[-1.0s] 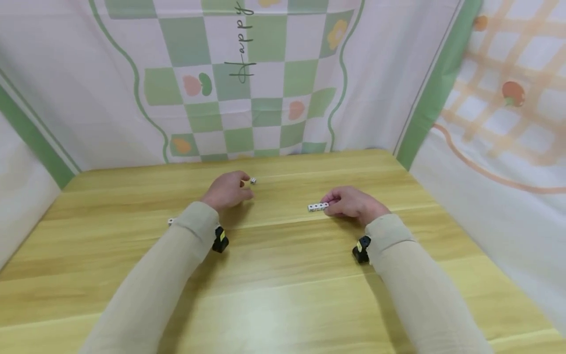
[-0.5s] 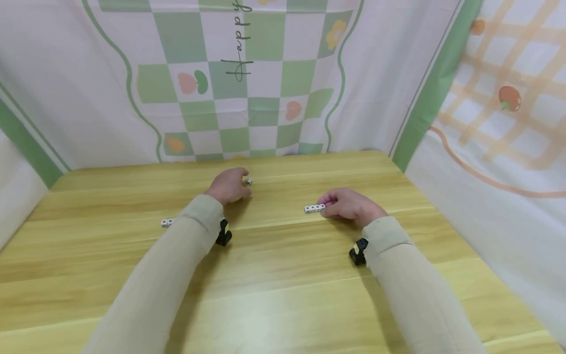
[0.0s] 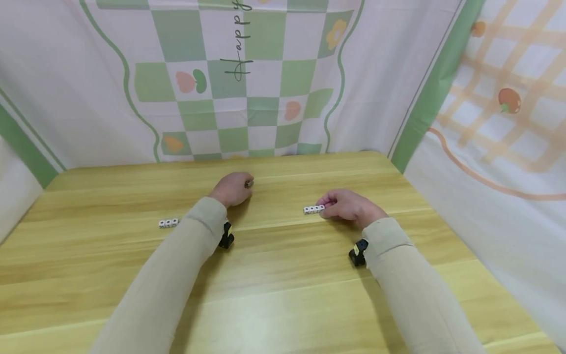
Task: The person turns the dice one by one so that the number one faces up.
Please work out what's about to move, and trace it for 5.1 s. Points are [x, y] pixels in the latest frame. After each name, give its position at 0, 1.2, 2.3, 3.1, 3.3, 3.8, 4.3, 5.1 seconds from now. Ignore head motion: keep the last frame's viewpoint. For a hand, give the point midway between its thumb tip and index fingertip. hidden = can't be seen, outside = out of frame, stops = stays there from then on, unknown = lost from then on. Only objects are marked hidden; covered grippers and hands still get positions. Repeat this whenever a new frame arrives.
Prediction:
small white die: [249, 183] [246, 193] hidden [242, 206] [241, 208] stops
left hand: [263, 188] [260, 194] [258, 198] [258, 206] [257, 208] [256, 208] [256, 212] [255, 214]

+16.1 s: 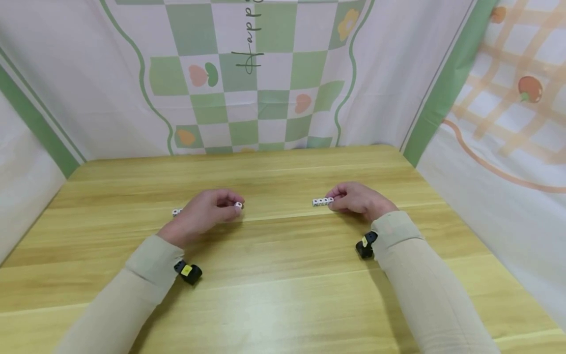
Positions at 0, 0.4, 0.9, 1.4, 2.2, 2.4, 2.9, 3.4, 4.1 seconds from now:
small white die: [239, 206] [223, 202] [192, 200] [174, 198] [166, 203] [166, 207] [168, 210] stops
left hand: [254, 208] [238, 204] [207, 200] [191, 200] [183, 205] [182, 208] [183, 211] stops

